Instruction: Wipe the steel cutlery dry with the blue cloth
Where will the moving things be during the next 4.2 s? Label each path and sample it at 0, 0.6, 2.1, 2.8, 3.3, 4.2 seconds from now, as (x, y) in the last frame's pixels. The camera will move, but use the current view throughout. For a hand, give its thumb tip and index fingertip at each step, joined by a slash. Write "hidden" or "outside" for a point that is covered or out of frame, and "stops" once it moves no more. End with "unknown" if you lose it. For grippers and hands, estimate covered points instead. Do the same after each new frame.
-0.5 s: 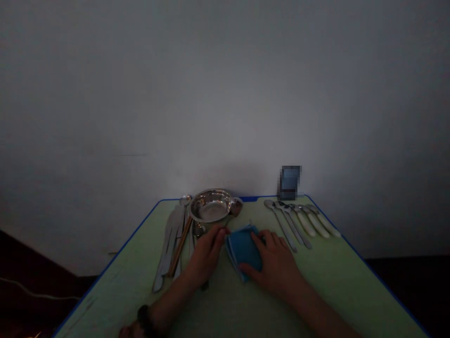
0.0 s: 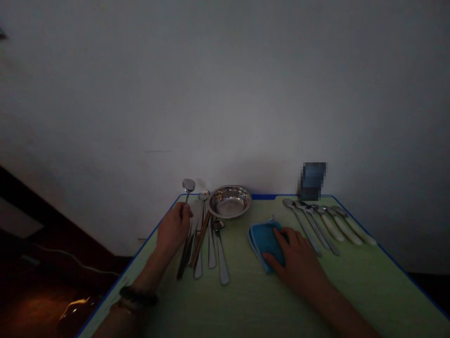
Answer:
long round-headed steel spoon: hidden hidden hidden hidden (197, 222) (200, 233)
left hand: (191, 208)/(192, 210) (196, 219)/(190, 222) (195, 202)/(193, 198) (191, 202)/(189, 197) (202, 199)/(200, 195) (218, 200)/(221, 203)

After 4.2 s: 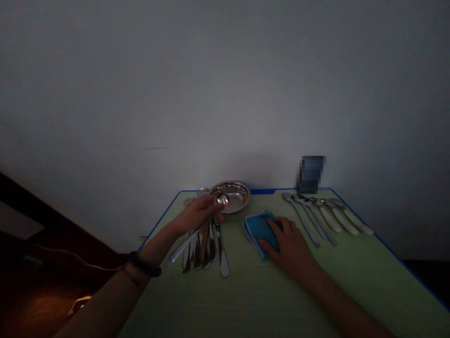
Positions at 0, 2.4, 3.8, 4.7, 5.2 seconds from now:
blue cloth: (259, 232) (276, 226) (279, 224) (283, 224) (279, 223)
long round-headed steel spoon: (199, 228) (268, 246) stops
left hand: (217, 195)/(220, 199) (268, 255)/(273, 267) (265, 250)/(269, 261) (269, 256)/(271, 267) (267, 254)/(263, 272)
right hand: (265, 240)/(269, 221) (293, 222)/(280, 222) (282, 222)/(278, 218) (292, 216)/(282, 220) (286, 218)/(279, 214)

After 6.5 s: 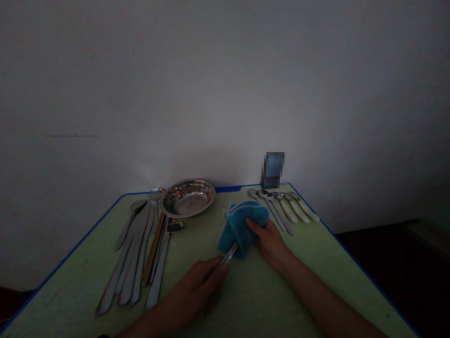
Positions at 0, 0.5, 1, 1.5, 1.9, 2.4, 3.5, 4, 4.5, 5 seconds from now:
blue cloth: (241, 225) (241, 226) (242, 231) (255, 206) (244, 214) (233, 218) (240, 228) (244, 229) (246, 224) (239, 231)
long round-headed steel spoon: (230, 253) (229, 255) (226, 252) (223, 233) (229, 246) (224, 235) (223, 233) (218, 231) (229, 233) (226, 256)
left hand: (229, 266)/(223, 291) (231, 267)/(225, 289) (220, 254)/(213, 285) (216, 247)/(212, 274) (225, 257)/(219, 287) (221, 250)/(215, 280) (218, 248)/(212, 278) (215, 250)/(209, 273) (222, 257)/(221, 280) (221, 261)/(218, 284)
right hand: (248, 220)/(245, 212) (247, 219)/(244, 213) (249, 234)/(248, 221) (268, 205)/(254, 201) (255, 214)/(248, 210) (267, 193)/(264, 188) (246, 219)/(247, 206) (256, 204)/(249, 210) (248, 222)/(244, 213) (252, 214)/(244, 218)

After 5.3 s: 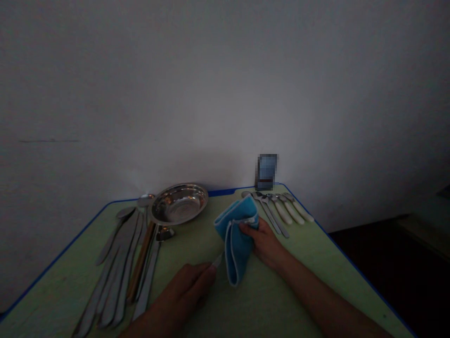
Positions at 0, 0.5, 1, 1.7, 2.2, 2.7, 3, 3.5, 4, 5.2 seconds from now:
blue cloth: (236, 235) (240, 226) (235, 234) stops
long round-headed steel spoon: (220, 257) (224, 256) (222, 268) stops
left hand: (214, 268)/(212, 292) (212, 269)/(218, 274) (223, 283)/(220, 299) (222, 283)/(218, 300) stops
right hand: (240, 226)/(238, 220) (251, 212)/(243, 215) (246, 213)/(240, 213) (243, 218)/(238, 213) (247, 212)/(239, 212) (244, 217)/(238, 215) stops

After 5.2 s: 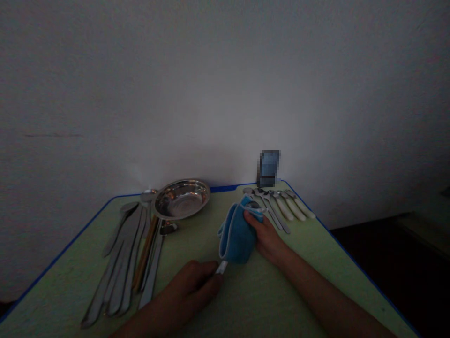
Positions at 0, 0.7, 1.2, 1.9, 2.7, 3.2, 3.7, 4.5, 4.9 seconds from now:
blue cloth: (239, 231) (240, 228) (241, 228) (244, 226) (243, 227) (241, 232) (245, 222) (241, 222) (241, 224)
long round-headed steel spoon: (224, 264) (223, 263) (221, 252) (226, 254) (224, 257) (221, 256) (227, 252) (223, 256) (221, 257)
left hand: (224, 278)/(219, 293) (226, 278)/(219, 296) (215, 263)/(209, 293) (222, 271)/(216, 290) (220, 273)/(214, 296) (219, 269)/(214, 293) (220, 268)/(214, 293) (221, 268)/(212, 295) (220, 263)/(210, 290)
right hand: (247, 212)/(241, 209) (249, 209)/(244, 208) (249, 211)/(245, 210) (256, 206)/(247, 205) (253, 208)/(245, 212) (247, 213)/(242, 212) (255, 206)/(250, 203) (248, 208)/(245, 207) (248, 210)/(245, 208)

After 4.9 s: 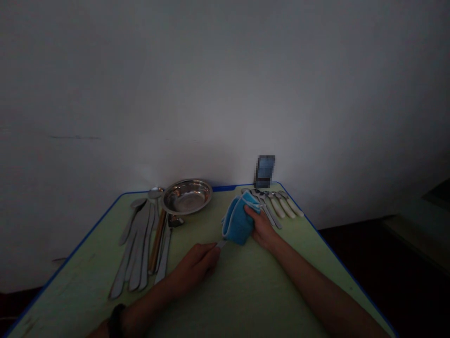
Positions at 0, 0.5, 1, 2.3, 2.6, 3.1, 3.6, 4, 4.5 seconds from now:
long round-headed steel spoon: (224, 243) (225, 241) (220, 240) (228, 245) (225, 237) (233, 241) (224, 239) (226, 231) (233, 239)
left hand: (223, 247)/(215, 268) (224, 245)/(215, 267) (219, 242)/(215, 263) (228, 258)/(220, 273) (212, 251)/(213, 260) (231, 263)/(227, 277) (220, 253)/(213, 269) (219, 244)/(209, 257) (226, 258)/(214, 253)

